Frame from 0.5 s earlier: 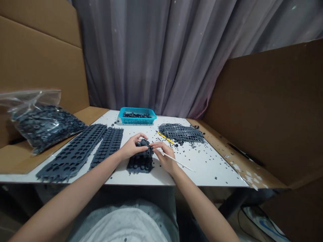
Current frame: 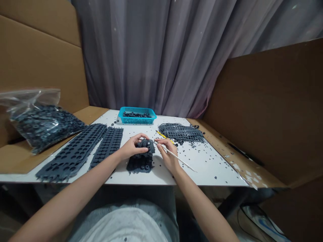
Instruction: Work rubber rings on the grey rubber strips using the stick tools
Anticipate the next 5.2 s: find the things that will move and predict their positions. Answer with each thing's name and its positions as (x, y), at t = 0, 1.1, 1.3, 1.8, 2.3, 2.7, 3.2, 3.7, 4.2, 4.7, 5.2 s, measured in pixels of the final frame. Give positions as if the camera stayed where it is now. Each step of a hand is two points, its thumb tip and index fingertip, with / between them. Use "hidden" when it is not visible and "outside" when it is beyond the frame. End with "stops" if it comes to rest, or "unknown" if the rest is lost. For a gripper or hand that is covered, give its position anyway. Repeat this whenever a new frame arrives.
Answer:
grey rubber strip with rings: (141, 155) (143, 147) stops
white stick tool: (179, 159) (181, 156) (181, 155) (168, 175) (166, 174) (165, 176) (168, 168) (164, 175) (163, 177) (165, 165) (164, 177)
left hand: (149, 150)/(148, 141) (153, 129)/(154, 123) (152, 129)/(151, 127) (136, 187)/(142, 175) (130, 180)/(143, 173) (130, 181)/(142, 173) (131, 182)/(143, 173) stops
right hand: (158, 144)/(158, 144) (162, 142)/(162, 143) (160, 144)/(160, 145) (146, 172)/(145, 173) (145, 172)/(145, 172) (145, 169)/(145, 171) (147, 170)/(147, 169) (144, 168)/(144, 170) (144, 163)/(143, 166) (146, 170)/(146, 170) (145, 170)/(144, 172)

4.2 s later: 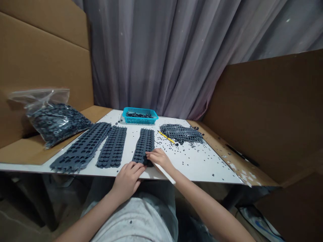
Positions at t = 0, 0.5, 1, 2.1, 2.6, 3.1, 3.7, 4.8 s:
white stick tool: (165, 172) (167, 161) (166, 172) (166, 164) (167, 152) (165, 154) (166, 168) (166, 149)
right hand: (147, 159)/(146, 162) (150, 164)/(149, 165) (149, 165)/(147, 167) (148, 161)/(147, 162) (151, 151)/(149, 153) (150, 159)/(150, 159) (149, 158)/(147, 161) (151, 148)/(151, 150)

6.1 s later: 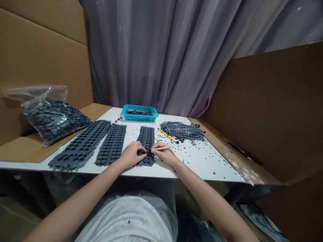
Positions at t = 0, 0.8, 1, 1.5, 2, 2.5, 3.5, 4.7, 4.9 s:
white stick tool: (167, 147) (167, 149) (167, 150) (167, 151) (166, 155) (166, 152) (166, 153) (176, 142) (176, 141)
right hand: (151, 151)/(152, 151) (151, 154)/(152, 153) (151, 155)/(152, 154) (150, 154)/(151, 154) (150, 155)/(149, 155) (151, 154)/(151, 154) (150, 155)/(150, 155) (164, 141)/(164, 144) (164, 141)/(164, 144)

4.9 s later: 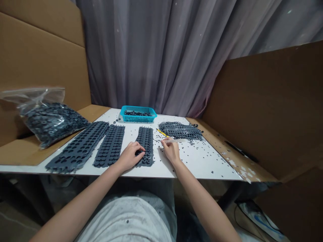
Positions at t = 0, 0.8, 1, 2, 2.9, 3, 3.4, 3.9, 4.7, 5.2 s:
white stick tool: (175, 141) (164, 151) (164, 153) (163, 145) (164, 146) (165, 143) (164, 141) (163, 140) (162, 139) (165, 137)
right hand: (162, 140)/(162, 143) (148, 150)/(148, 150) (148, 150)/(147, 151) (149, 146)/(148, 147) (152, 140)/(151, 141) (153, 139)/(152, 140) (149, 143)/(149, 144) (151, 137)/(149, 137) (149, 140)/(148, 140) (151, 136)/(151, 137)

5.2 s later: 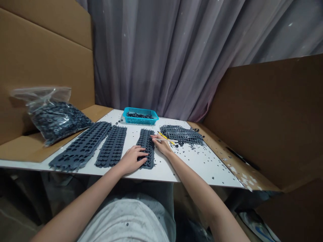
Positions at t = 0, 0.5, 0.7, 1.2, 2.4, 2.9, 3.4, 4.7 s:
grey rubber strip with rings: (146, 147) (146, 147) (145, 146) (145, 147) (145, 147) (145, 147) (145, 146) (142, 159)
white stick tool: (167, 140) (163, 139) (166, 139) (164, 137) (163, 137) (164, 138) (169, 136) (164, 148)
right hand: (153, 138)/(152, 139) (151, 139)/(150, 139) (152, 136)/(151, 136) (151, 138)/(150, 139) (151, 137)/(150, 137) (154, 133)/(153, 133) (161, 131)/(159, 131) (152, 143)/(151, 142)

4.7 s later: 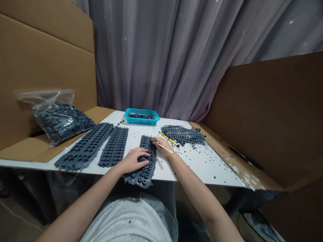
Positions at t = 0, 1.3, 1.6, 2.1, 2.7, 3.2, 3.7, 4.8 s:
white stick tool: (165, 148) (165, 142) (167, 141) (164, 142) (168, 138) (165, 138) (166, 137) (168, 136)
right hand: (153, 143)/(152, 143) (155, 139)/(154, 140) (153, 141)/(153, 142) (153, 141)/(152, 142) (155, 136)/(154, 136) (153, 138)/(152, 139) (155, 136)/(154, 136) (160, 132)/(160, 132)

